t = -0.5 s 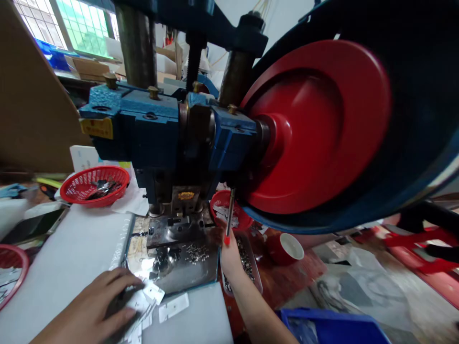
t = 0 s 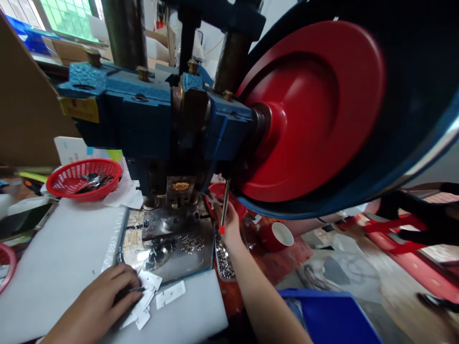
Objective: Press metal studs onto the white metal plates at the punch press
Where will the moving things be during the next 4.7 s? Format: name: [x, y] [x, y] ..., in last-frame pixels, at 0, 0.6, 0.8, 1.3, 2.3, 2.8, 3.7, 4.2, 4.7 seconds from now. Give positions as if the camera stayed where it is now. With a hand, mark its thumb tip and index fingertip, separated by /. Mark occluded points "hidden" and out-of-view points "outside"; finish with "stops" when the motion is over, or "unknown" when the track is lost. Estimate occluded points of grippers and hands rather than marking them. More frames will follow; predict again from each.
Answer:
white metal plate: hidden [155, 283] [154, 281] [159, 244] [173, 211] [174, 211] hidden hidden hidden
white metal plate: hidden hidden hidden hidden hidden hidden hidden [166, 247] [165, 238]
left hand: [140, 289]/[138, 295] [146, 287]/[158, 276] [147, 278]/[155, 267] [151, 235]/[155, 239] [171, 209]/[175, 204] [172, 208]/[175, 202] [158, 249]/[159, 244] [161, 248]/[161, 245] [157, 244]/[156, 238]
right hand: [214, 204]/[211, 203] [191, 235]/[190, 237] [190, 231]/[187, 234] [178, 209]/[175, 208] [180, 208]/[177, 204] [180, 206]/[175, 205] [198, 214]/[193, 214] [191, 225]/[188, 218] [194, 219]/[184, 215]

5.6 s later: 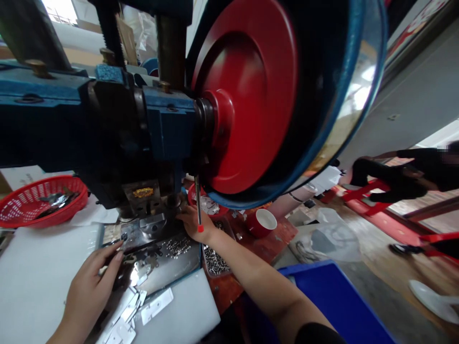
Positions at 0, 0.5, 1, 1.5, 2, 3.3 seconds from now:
white metal plate: [133, 247] [134, 250] [134, 250] [136, 250] [141, 228] [148, 222]
left hand: [121, 254]/[122, 243] [121, 254]/[122, 247] [121, 253]/[122, 247] [121, 254]/[122, 248] [131, 232]/[131, 228] [145, 218]/[148, 213]
right hand: [183, 221]/[174, 219] [187, 230]/[180, 226] [182, 231]/[179, 226] [179, 233]/[177, 231] [160, 214]/[158, 214] [151, 229]/[150, 222]

